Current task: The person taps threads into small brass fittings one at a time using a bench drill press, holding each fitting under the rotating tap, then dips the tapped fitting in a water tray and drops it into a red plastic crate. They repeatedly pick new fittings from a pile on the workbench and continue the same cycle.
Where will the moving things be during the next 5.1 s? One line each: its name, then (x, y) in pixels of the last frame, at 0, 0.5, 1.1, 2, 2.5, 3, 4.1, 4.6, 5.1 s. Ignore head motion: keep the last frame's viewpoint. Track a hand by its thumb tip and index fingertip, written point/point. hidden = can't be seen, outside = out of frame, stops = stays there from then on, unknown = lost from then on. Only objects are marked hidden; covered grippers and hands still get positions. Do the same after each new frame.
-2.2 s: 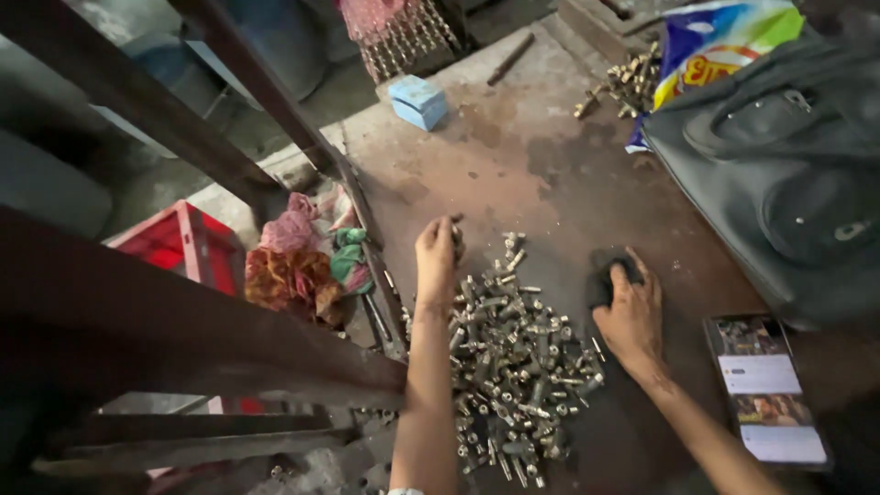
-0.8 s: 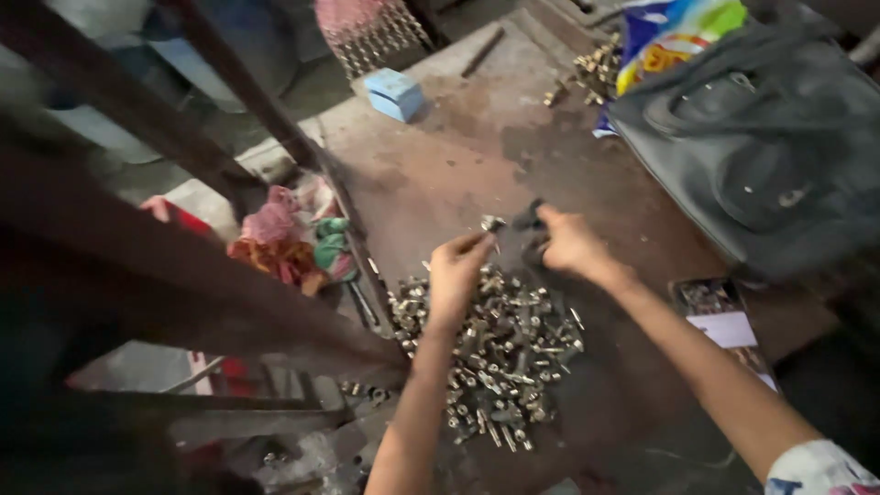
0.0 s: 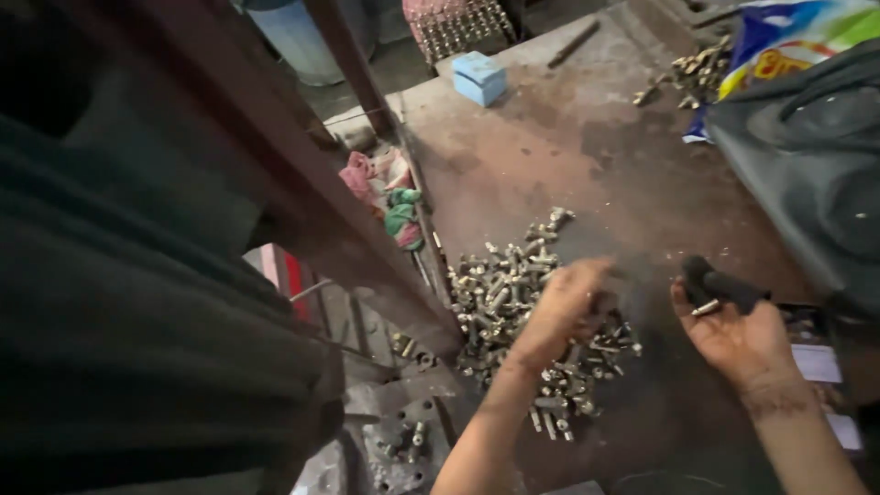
black pad with brass piece: (715, 286) (666, 311) (605, 347) (544, 360) (487, 486) outside (432, 395) (424, 364) (404, 386)
left hand: (608, 277)/(614, 283) (449, 222)/(448, 225) (525, 300)/(523, 305) (497, 374)/(481, 350) (418, 453)/(438, 444) outside (367, 445)/(343, 415) (338, 442)/(308, 417) (504, 417)/(488, 367)
right hand: (722, 281)/(705, 268) (686, 294)/(663, 285) (607, 355)/(600, 323) (545, 375)/(553, 346) (534, 470)/(519, 430) outside (440, 415)/(419, 379) (445, 381)/(434, 357) (426, 405)/(408, 364)

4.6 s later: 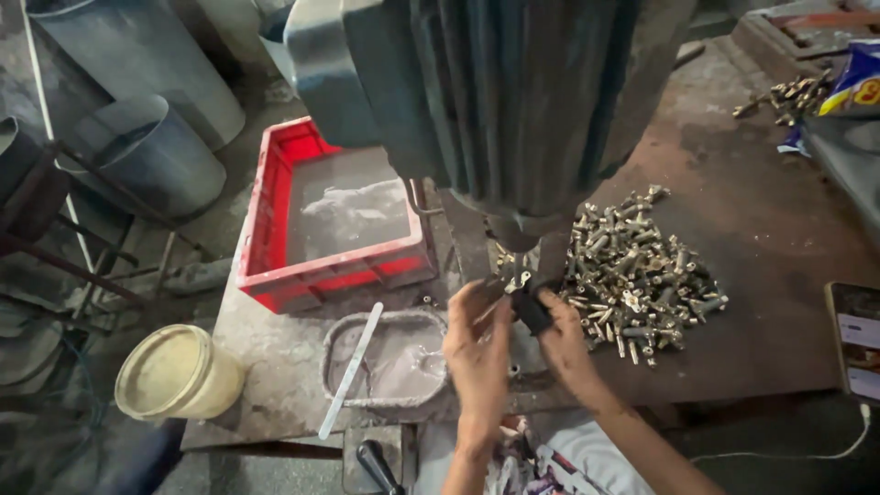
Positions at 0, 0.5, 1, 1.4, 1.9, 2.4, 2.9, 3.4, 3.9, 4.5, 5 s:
small brass fitting: hidden hidden hidden hidden (503, 399) (452, 367) (410, 340) (472, 369) (479, 381) (476, 370) (474, 361)
left hand: (503, 309)/(482, 286) (606, 352)/(602, 304) (553, 359)/(554, 346) (570, 341)/(567, 338) (510, 381)/(513, 361) (414, 353)/(419, 337) (415, 339)/(417, 331) (471, 380)/(466, 370) (495, 383)/(490, 370) (482, 329)/(472, 304) (481, 370)/(471, 352)
right hand: (545, 323)/(540, 300) (535, 331)/(525, 294) (546, 331)/(531, 294) (534, 323)/(525, 286) (551, 315)/(538, 285) (533, 320)/(516, 305) (530, 327)/(513, 307) (523, 330)/(505, 311) (525, 329)/(509, 306) (534, 318)/(531, 296) (539, 320)/(535, 291)

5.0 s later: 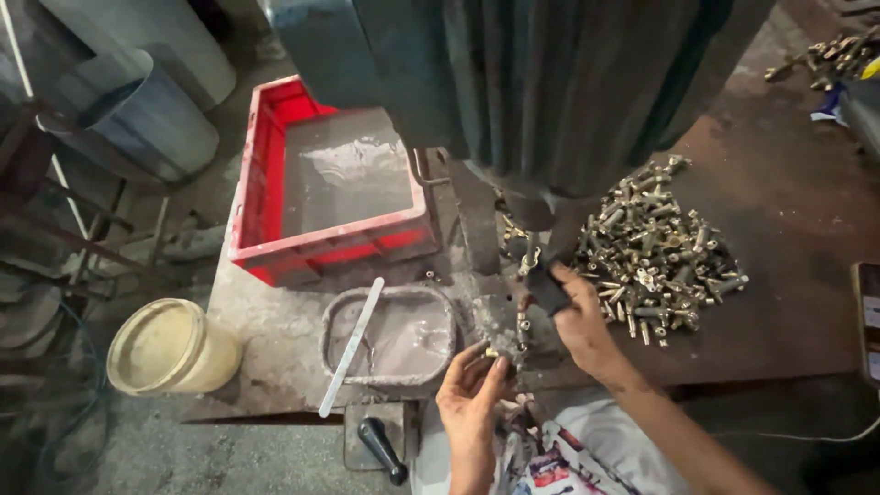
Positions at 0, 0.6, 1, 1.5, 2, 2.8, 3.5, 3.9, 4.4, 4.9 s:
black pad with brass piece: (545, 283) (549, 308) (540, 338) (535, 328) (546, 294) (540, 285) (545, 277) (551, 271) (556, 264) (583, 271)
small brass fitting: (492, 353) (520, 283) (507, 341) hidden hidden hidden hidden hidden hidden hidden
small brass fitting: hidden hidden hidden hidden hidden hidden (513, 342) (511, 309) (473, 320) (433, 333)
left hand: (501, 365)/(488, 344) (508, 313)/(501, 287) (517, 355)/(517, 340) (484, 336)/(479, 313) (521, 304)/(516, 275) (595, 308)/(598, 281) (535, 387)/(536, 341) (513, 331)/(510, 313) (646, 352)/(643, 339) (580, 415)/(585, 391)
right hand: (561, 307)/(556, 275) (561, 323)/(547, 292) (582, 371)/(554, 343) (565, 341)/(544, 307) (551, 307)/(544, 293) (564, 315)/(555, 274) (557, 281)/(537, 264) (548, 285)/(525, 273) (554, 279)/(534, 267) (590, 290)/(590, 286)

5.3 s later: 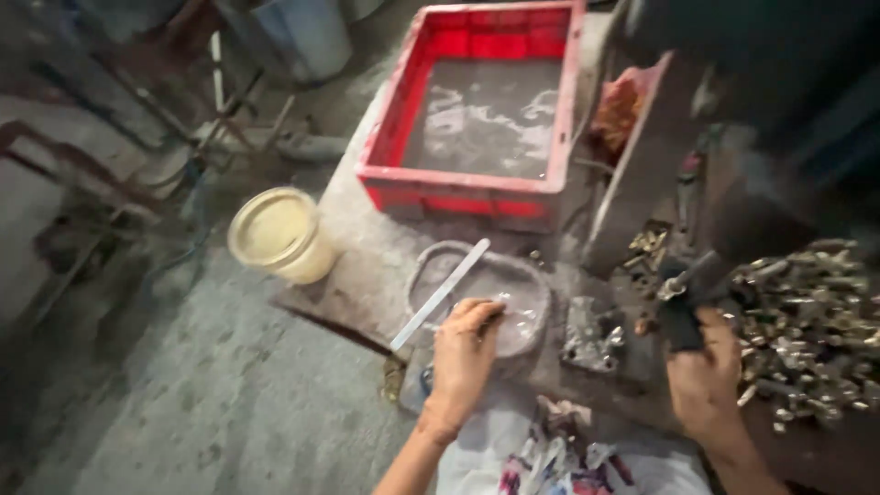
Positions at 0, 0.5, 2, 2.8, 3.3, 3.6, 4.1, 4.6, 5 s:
black pad with brass piece: (679, 315) (666, 316) (656, 308) (652, 312) (656, 311) (637, 332) (640, 356) (655, 329) (631, 331)
small brass fitting: (494, 316) (516, 310) (599, 321) (574, 351) (613, 279) (617, 288) hidden hidden hidden
left hand: (504, 322)/(507, 308) (514, 314)/(520, 305) (606, 338)/(599, 302) (576, 366)/(569, 344) (622, 307)/(600, 263) (607, 307)/(631, 278) (546, 348)/(551, 337) (661, 322)/(658, 288) (654, 361)/(658, 337)
right hand: (680, 340)/(679, 333) (659, 349)/(646, 322) (654, 315)/(645, 294) (659, 345)/(662, 307) (656, 321)/(646, 298) (651, 353)/(645, 323) (680, 402)/(651, 369) (658, 344)/(658, 311) (645, 353)/(664, 326)

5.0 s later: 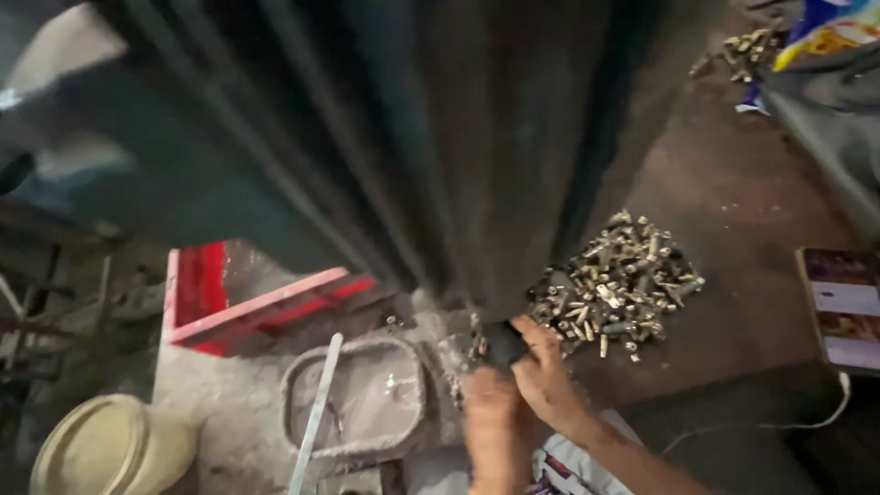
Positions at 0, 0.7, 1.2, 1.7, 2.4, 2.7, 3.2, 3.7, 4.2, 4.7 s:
black pad with brass piece: (502, 341) (514, 310) (521, 316) (511, 316) (517, 332) (520, 328) (515, 316) (515, 306) (518, 309) (513, 322)
small brass fitting: hidden (552, 359) (489, 366) (447, 375) (396, 387) (398, 379) (463, 403) (473, 375) (473, 359) (466, 345)
left hand: (514, 370)/(508, 348) (542, 351)/(546, 344) (492, 405)/(497, 379) (615, 367)/(618, 340) (398, 386)/(396, 375) (400, 377)/(400, 367) (465, 410)/(458, 400) (488, 397)/(475, 367) (494, 370)/(473, 358) (471, 352)/(465, 338)
right hand: (520, 354)/(523, 325) (512, 320)/(493, 322) (516, 325)/(492, 320) (513, 332)/(492, 314) (530, 346)/(511, 320) (533, 354)/(514, 330) (535, 345)/(526, 307) (533, 331)/(523, 295) (524, 324)/(503, 304) (518, 329)/(504, 320)

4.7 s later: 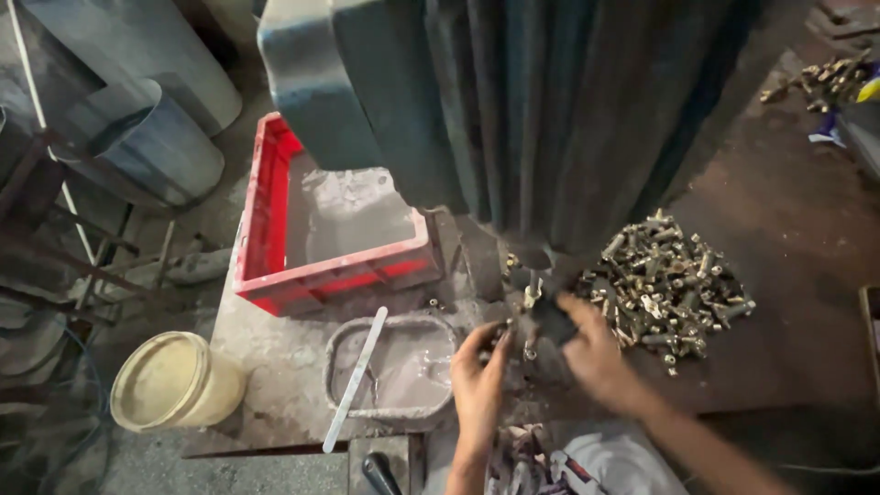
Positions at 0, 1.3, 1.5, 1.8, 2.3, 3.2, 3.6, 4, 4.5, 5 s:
black pad with brass piece: (550, 316) (556, 325) (561, 338) (557, 351) (538, 347) (548, 325) (556, 310) (556, 299) (562, 301) (553, 295)
small brass fitting: (503, 330) (474, 318) (527, 316) (522, 342) hidden hidden hidden hidden hidden hidden
small brass fitting: hidden hidden hidden hidden hidden hidden (606, 380) (585, 363) (567, 370) (555, 351)
left hand: (508, 336)/(503, 324) (487, 337)/(469, 309) (521, 345)/(529, 316) (528, 361)/(521, 342) (493, 362)/(486, 340) (604, 347)/(604, 338) (587, 369)/(602, 365) (569, 391)/(572, 348) (561, 381)/(561, 366) (564, 397)/(579, 365)
right hand: (554, 323)/(541, 314) (572, 339)/(558, 332) (578, 354)/(566, 324) (600, 386)/(574, 352) (572, 363)/(543, 337) (551, 318)/(555, 302) (551, 314)/(534, 305) (551, 310)/(537, 310) (558, 317)/(539, 313) (559, 316)/(538, 308)

